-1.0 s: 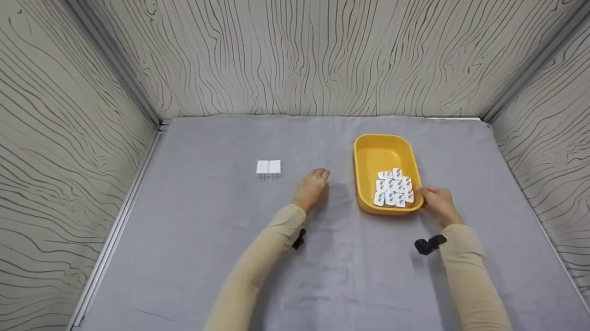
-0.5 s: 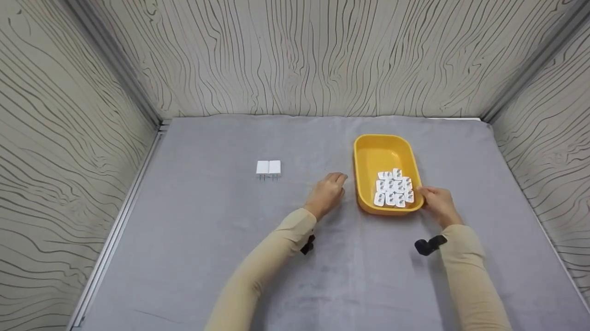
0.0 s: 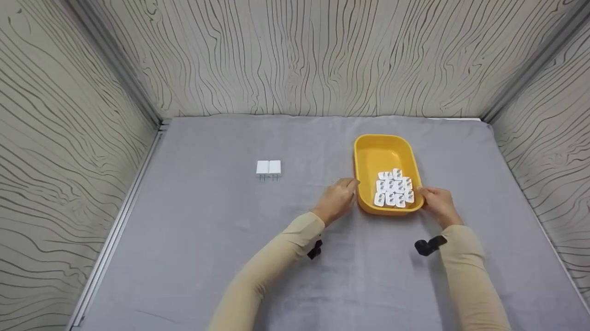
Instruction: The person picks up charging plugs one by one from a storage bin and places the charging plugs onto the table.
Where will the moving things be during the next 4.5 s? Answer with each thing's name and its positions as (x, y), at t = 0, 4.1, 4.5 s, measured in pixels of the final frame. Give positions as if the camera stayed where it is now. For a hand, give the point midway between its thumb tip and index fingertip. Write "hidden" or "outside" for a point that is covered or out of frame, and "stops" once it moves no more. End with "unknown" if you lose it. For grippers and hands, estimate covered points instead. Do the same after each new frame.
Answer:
left hand: (363, 194) (386, 208) (385, 205)

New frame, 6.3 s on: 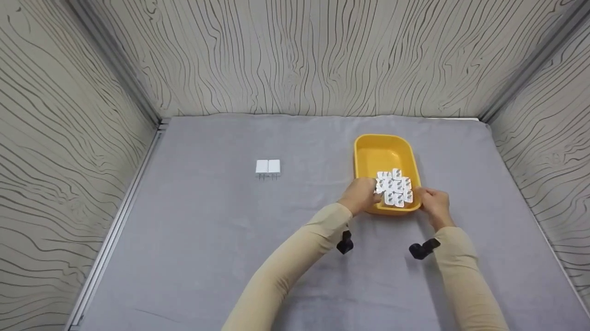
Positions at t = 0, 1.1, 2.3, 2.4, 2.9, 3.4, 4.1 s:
white charging plug: hidden (377, 188) (360, 176) (330, 174) (322, 172) (309, 170) (293, 165)
left hand: (383, 203) (365, 189) (334, 188) (332, 187) (325, 186) (314, 182) (299, 178)

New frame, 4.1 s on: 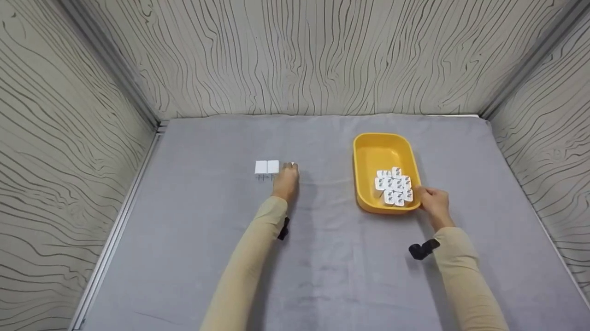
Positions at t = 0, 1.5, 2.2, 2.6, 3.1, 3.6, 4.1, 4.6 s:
left hand: (299, 178) (292, 180) (298, 182) (308, 184) (309, 186) (330, 187) (346, 190) (365, 191)

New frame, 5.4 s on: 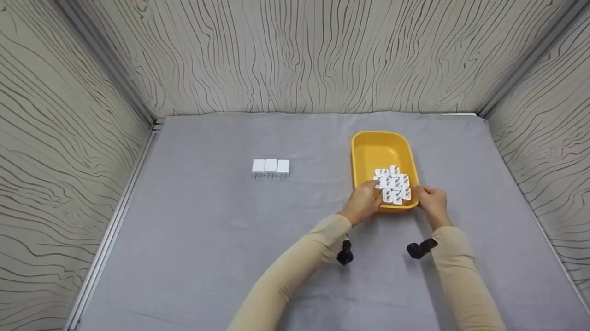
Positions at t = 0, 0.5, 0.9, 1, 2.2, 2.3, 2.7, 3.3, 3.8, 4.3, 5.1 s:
white charging plug: (380, 182) (379, 182) (379, 182) (378, 182) (380, 182) (380, 181) (380, 181) (378, 181) (378, 181) (376, 179) (365, 163)
left hand: (387, 197) (386, 196) (385, 193) (385, 194) (385, 196) (384, 195) (387, 197) (386, 193) (385, 194) (383, 188) (371, 170)

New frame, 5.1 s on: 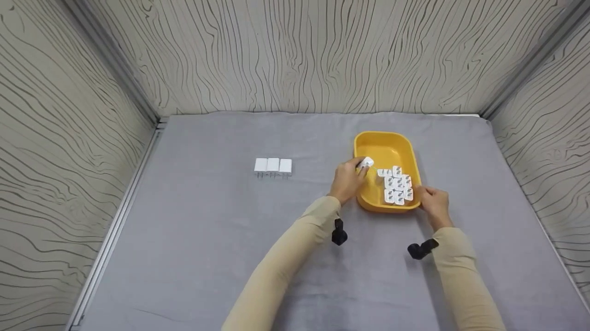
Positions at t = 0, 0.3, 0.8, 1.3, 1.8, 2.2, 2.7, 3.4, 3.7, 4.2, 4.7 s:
white charging plug: (367, 163) (355, 158) (337, 162) (324, 165) (313, 165) (308, 165) (301, 163) stops
left hand: (373, 170) (362, 165) (343, 170) (330, 173) (319, 174) (313, 174) (307, 172) (305, 177) (305, 177) (309, 177) (323, 182)

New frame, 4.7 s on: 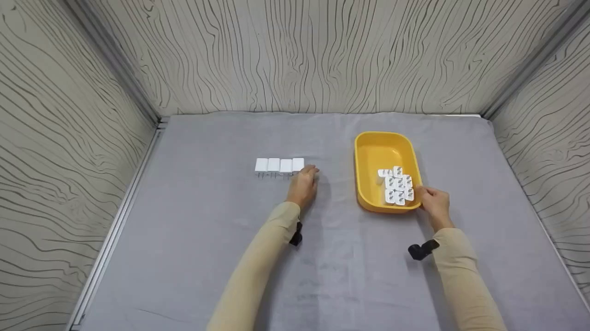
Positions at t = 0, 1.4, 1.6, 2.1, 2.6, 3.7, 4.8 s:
left hand: (324, 182) (376, 197) (384, 199) (395, 202) (396, 208) (396, 208) (392, 207)

